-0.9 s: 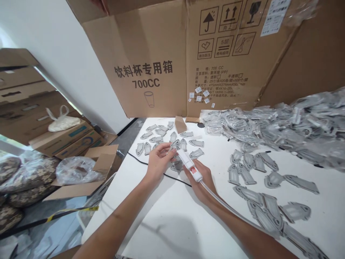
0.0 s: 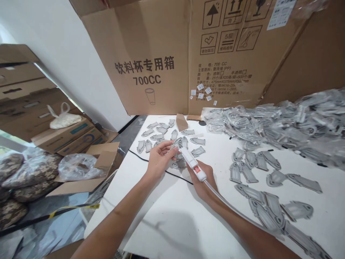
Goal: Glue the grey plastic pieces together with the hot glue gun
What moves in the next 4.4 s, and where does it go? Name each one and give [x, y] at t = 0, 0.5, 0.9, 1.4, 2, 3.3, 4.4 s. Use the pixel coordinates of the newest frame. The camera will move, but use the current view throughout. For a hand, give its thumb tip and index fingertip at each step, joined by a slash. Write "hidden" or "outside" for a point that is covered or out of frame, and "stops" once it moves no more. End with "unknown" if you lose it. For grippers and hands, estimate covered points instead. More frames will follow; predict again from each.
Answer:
grey plastic piece: [176, 145] [174, 146] [170, 143] [167, 146] [170, 147] [170, 147] [154, 137]
left hand: [181, 148]/[176, 143] [176, 147]/[177, 143] [174, 144]/[169, 142] [175, 145]/[169, 142] [176, 147]/[170, 148] [176, 146]/[169, 148] [159, 136]/[153, 136]

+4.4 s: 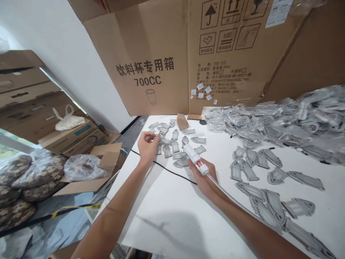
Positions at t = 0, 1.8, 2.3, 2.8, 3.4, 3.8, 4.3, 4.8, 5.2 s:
grey plastic piece: [250, 191] hidden [261, 197] [226, 146] [177, 143] [180, 142] stops
left hand: [160, 135]/[154, 135] [258, 186]/[261, 188] [250, 194]/[256, 195] [218, 148]/[214, 138] [181, 144]/[174, 141] [183, 146]/[178, 144] stops

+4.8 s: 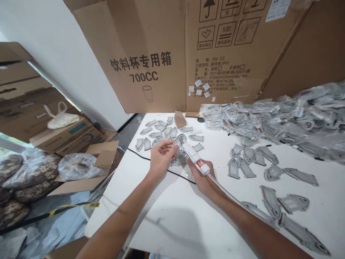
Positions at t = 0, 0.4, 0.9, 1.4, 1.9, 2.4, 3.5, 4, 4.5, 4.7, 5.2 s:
grey plastic piece: [179, 142] [178, 141] [174, 142] [169, 138] [167, 142] [171, 144] stops
left hand: [181, 145]/[177, 143] [180, 145]/[176, 143] [173, 144]/[174, 142] [175, 142]/[170, 140] [176, 144]/[169, 137] [175, 143]/[170, 141] [175, 144]/[170, 145] stops
right hand: [188, 158]/[197, 171] [188, 157]/[193, 171] [189, 160]/[192, 171] [190, 158]/[191, 166] [190, 158]/[191, 166] [187, 161]/[193, 170] [186, 163]/[195, 172] [187, 162]/[196, 173] [187, 163]/[197, 172] [187, 163]/[196, 172] [187, 163]/[192, 172]

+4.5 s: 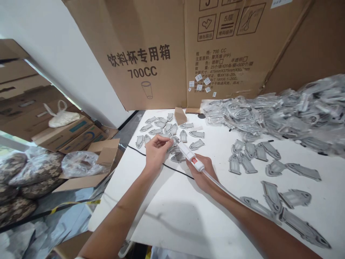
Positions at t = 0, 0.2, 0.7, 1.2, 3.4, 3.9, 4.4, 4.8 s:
white hot glue gun: [191, 156] [192, 156] [192, 156] [192, 154] [206, 137] [202, 147] [198, 155] [194, 157]
grey plastic piece: [256, 206] [256, 206] [256, 206] [256, 206] hidden [212, 213] [163, 138] [171, 142]
left hand: [175, 141]/[170, 142] [175, 141]/[170, 141] [174, 141]/[171, 142] [172, 142]/[172, 144] [261, 239]/[249, 222] [226, 229]/[229, 206] [167, 136]/[161, 136] [175, 142]/[168, 143]
right hand: [187, 159]/[197, 168] [187, 160]/[196, 168] [187, 159]/[193, 168] [187, 157]/[192, 168] [196, 145]/[196, 152] unknown

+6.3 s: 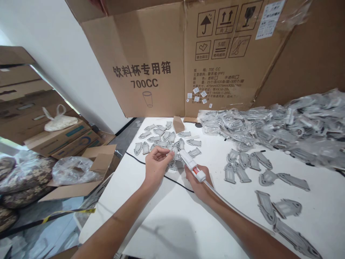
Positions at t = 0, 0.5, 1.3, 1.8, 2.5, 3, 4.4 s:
grey plastic piece: [174, 151] [174, 150] [173, 149] [167, 146] [164, 148] [168, 151] [168, 152]
left hand: [175, 152]/[169, 154] [175, 152]/[169, 153] [170, 154]/[172, 155] [173, 150]/[166, 141] [172, 149]/[164, 145] [172, 149]/[168, 147] [175, 151]/[170, 149]

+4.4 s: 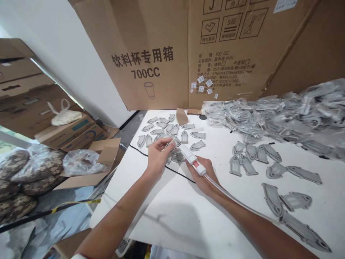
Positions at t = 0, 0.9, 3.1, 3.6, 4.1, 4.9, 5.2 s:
white hot glue gun: [193, 160] [193, 160] hidden hidden [212, 139] [182, 150] [186, 150]
grey plastic piece: [171, 144] [172, 144] [199, 115] hidden hidden hidden hidden
grey plastic piece: [273, 199] [273, 199] [273, 199] [273, 199] [273, 199] [265, 188] [241, 187]
grey plastic piece: [296, 201] [296, 201] [296, 201] [296, 201] [296, 201] [290, 192] [264, 187]
grey plastic piece: [276, 170] [276, 170] [276, 170] [276, 170] [276, 170] [272, 165] [250, 164]
grey plastic piece: [238, 148] [238, 148] [238, 148] [238, 148] [238, 148] [239, 145] [223, 145]
grey plastic piece: [251, 152] [251, 152] [251, 152] [251, 152] [251, 152] [250, 146] [233, 147]
grey plastic piece: [261, 155] [261, 155] [261, 155] [261, 155] [261, 155] [260, 151] [242, 153]
left hand: [178, 142]/[174, 141] [178, 142]/[174, 140] [198, 118]/[197, 118] [231, 119]/[225, 124] [234, 221]/[264, 211] [293, 203]/[284, 170] [254, 185]/[254, 168]

